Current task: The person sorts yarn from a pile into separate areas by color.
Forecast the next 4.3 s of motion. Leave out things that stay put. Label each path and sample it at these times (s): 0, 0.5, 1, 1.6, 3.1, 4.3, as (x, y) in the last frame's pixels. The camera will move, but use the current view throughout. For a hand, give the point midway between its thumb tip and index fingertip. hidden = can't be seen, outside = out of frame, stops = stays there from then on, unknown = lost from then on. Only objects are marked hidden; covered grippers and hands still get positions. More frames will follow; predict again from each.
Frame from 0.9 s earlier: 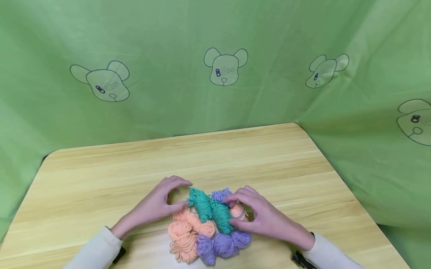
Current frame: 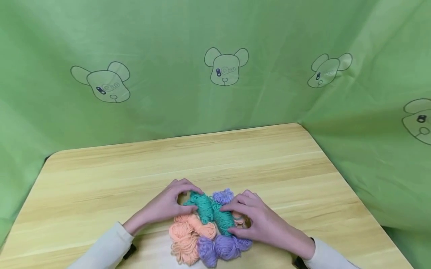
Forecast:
teal yarn bundle: (203, 206) (201, 205) (199, 204) (198, 202) (192, 175) (188, 158)
left hand: (211, 201) (211, 201) (205, 201) (203, 197) (196, 172) (192, 157)

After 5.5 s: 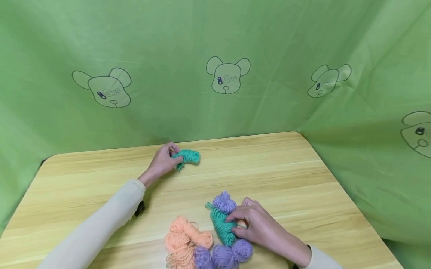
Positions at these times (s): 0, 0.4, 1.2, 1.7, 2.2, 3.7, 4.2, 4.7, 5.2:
left hand: (193, 155) (195, 154) (195, 150) (194, 148) (191, 146) (179, 153) (180, 159) (179, 167) (179, 177)

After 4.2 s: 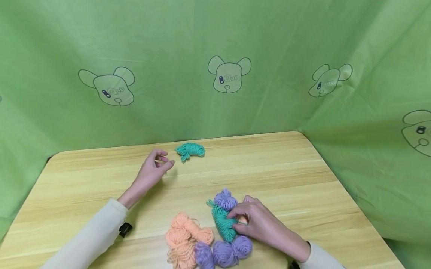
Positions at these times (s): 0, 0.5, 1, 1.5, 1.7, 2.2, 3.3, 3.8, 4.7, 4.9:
left hand: (182, 157) (180, 165) (181, 174) (182, 184) (184, 188) (189, 201) (192, 217) stops

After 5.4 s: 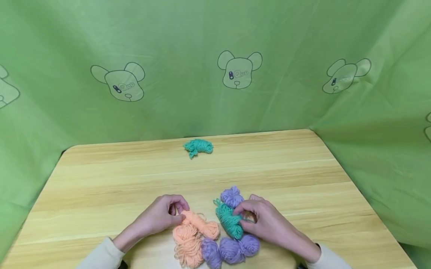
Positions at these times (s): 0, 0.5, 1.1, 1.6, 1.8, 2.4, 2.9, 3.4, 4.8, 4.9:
teal yarn bundle with loose strand: (229, 220) (224, 219) (221, 204) (226, 188) (227, 182) (227, 166) (226, 158) (225, 149) (220, 144) (221, 143)
right hand: (247, 218) (242, 215) (242, 202) (244, 188) (246, 183) (245, 167) (244, 160) (243, 152) (237, 146) (236, 145)

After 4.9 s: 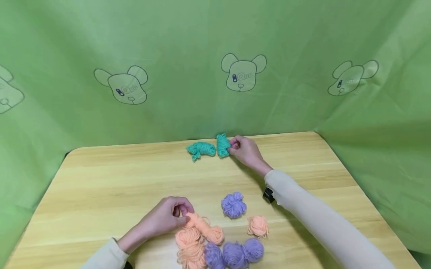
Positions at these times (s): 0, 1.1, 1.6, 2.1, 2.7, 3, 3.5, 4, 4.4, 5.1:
right hand: (240, 147) (245, 148) (248, 152) (247, 159) (250, 166) (251, 172) (255, 187) (258, 199) (260, 205) (266, 220)

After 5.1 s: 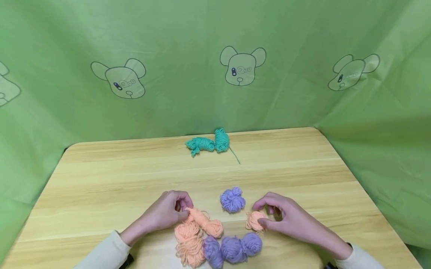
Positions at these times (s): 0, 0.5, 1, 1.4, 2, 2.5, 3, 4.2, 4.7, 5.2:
long peach yarn bundle: (203, 221) (204, 221) (203, 219) (202, 217) (198, 212) (189, 207) (183, 203) (162, 195) (147, 194) (136, 194)
left hand: (199, 212) (199, 211) (199, 210) (199, 209) (193, 206) (185, 202) (178, 200) (157, 198) (142, 200) (132, 202)

